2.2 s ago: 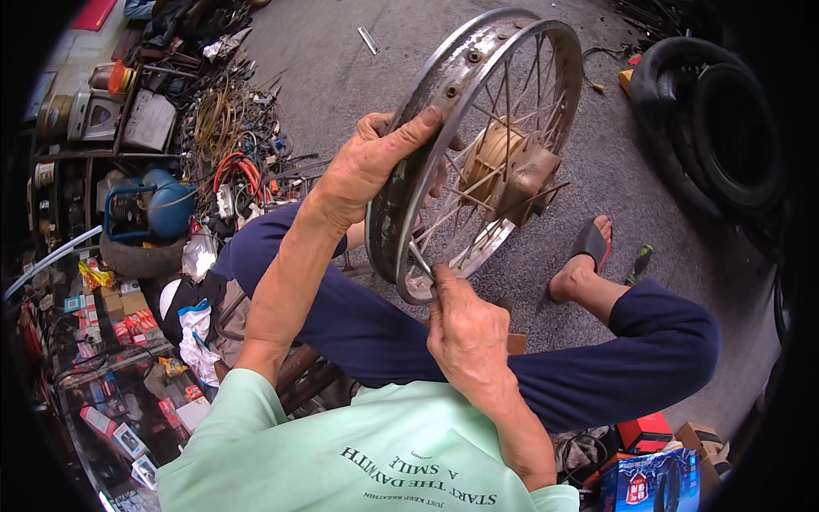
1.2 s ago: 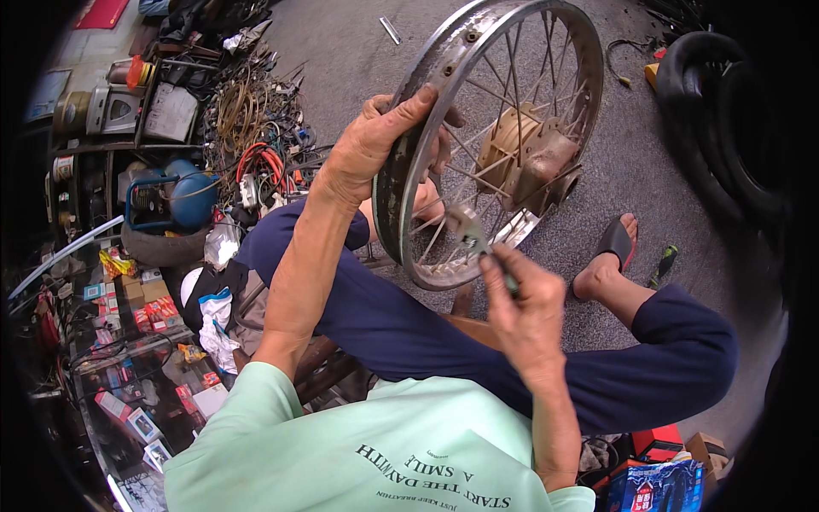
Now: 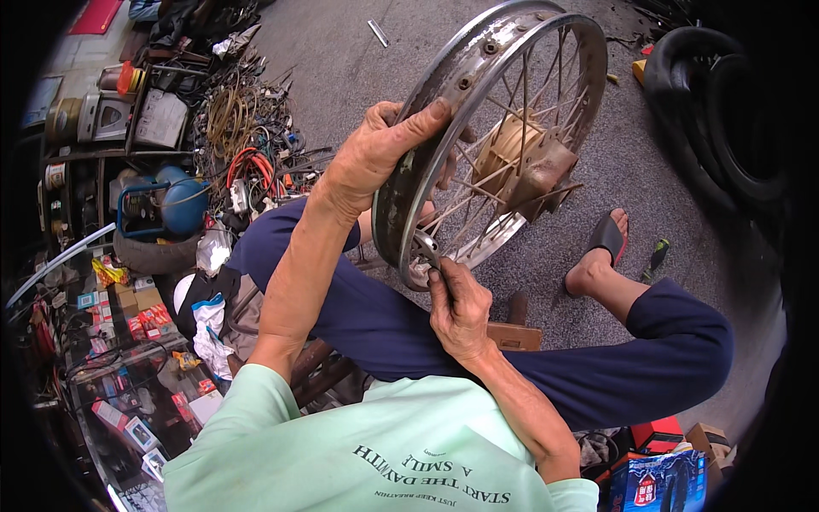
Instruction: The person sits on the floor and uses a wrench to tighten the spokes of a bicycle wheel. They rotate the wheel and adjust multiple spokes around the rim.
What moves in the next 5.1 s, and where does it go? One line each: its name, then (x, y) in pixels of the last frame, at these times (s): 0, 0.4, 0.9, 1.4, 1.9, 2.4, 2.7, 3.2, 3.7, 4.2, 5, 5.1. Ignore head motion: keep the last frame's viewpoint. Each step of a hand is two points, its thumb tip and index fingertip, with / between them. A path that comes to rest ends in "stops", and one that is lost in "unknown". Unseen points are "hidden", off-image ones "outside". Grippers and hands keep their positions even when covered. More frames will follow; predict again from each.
metal spoked wheel: (491, 143) (481, 143) (484, 144) (508, 157) (502, 153) (509, 152) (502, 150) (487, 145) stops
adjustable wrench: (435, 261) (431, 259) (435, 260) (496, 253) (436, 282) (466, 257) (536, 230) (462, 247) (471, 248) (473, 249) (478, 244) (482, 258)
left hand: (440, 106)/(447, 144) (431, 99)/(455, 128) (435, 111)/(454, 140) (464, 150)/(473, 170) (444, 125)/(471, 149) (460, 121)/(485, 146) (441, 115)/(469, 140) (440, 115)/(470, 134) (446, 120)/(474, 141) (456, 133)/(477, 152) (457, 115)/(480, 131) (460, 116)/(483, 131)
right hand: (432, 275)/(439, 260) (428, 273)/(432, 258) (439, 274)/(446, 269) (497, 262)/(502, 254) (434, 285)/(437, 269) (483, 270)/(488, 259) (488, 242)/(491, 248) (427, 243)/(428, 248) (428, 242)/(423, 248) (431, 236)/(426, 245) (438, 240)/(436, 247) (453, 252)/(463, 253)

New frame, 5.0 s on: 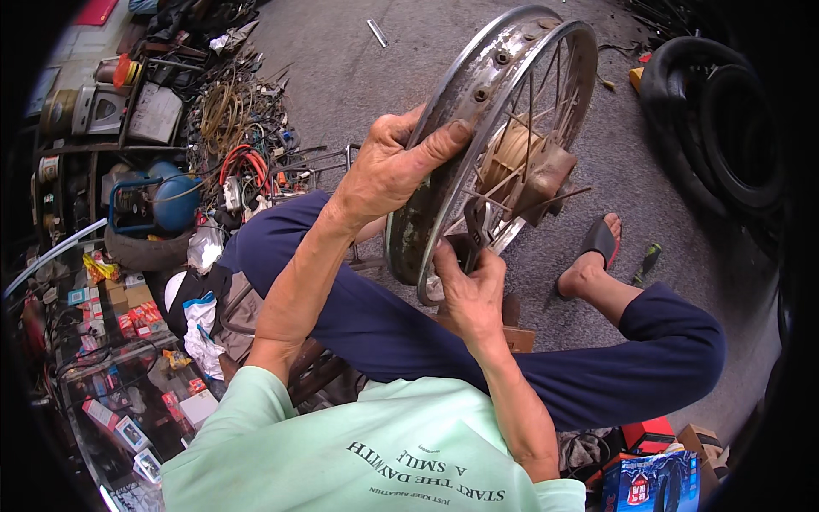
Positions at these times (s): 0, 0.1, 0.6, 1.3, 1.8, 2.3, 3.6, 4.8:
adjustable wrench: (475, 246) (479, 259) (462, 266) (450, 273) (460, 281) (454, 281) (434, 273) (429, 272)
left hand: (461, 116)/(481, 133) (465, 118)/(484, 134) (454, 121)/(472, 134) (449, 121)/(468, 134) (454, 123)/(471, 137) (449, 124)/(469, 137) (461, 150)/(470, 130) (462, 154)/(472, 138)
right hand: (436, 240)/(433, 247) (451, 253)/(459, 254) (454, 268)/(455, 272) (443, 274)/(444, 266) (434, 282)/(443, 274) (441, 277)/(445, 262) (437, 285)/(439, 270) (423, 279)/(429, 253)

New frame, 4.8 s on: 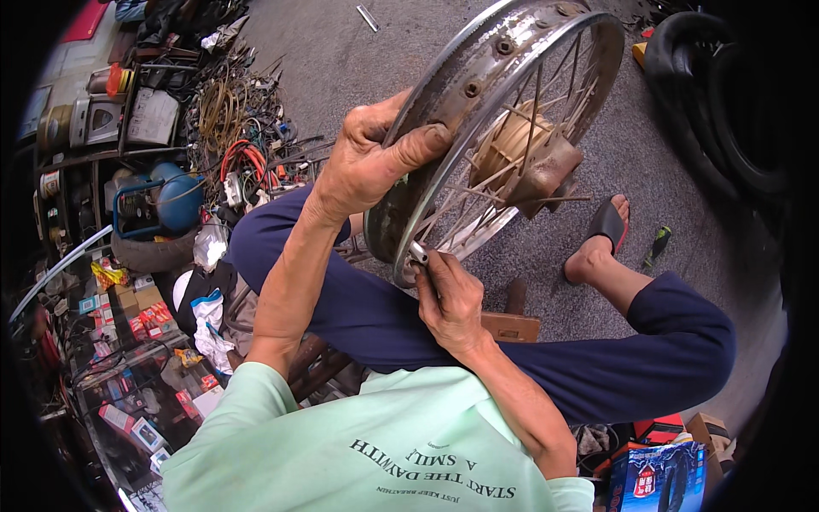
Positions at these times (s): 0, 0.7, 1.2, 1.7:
left hand: (443, 144)/(457, 124) (450, 145)/(458, 164) (442, 141)/(465, 133) (414, 125)/(436, 120)
right hand: (419, 272)/(424, 246) (419, 265)/(419, 241) (438, 292)/(446, 286) (431, 275)/(435, 262)

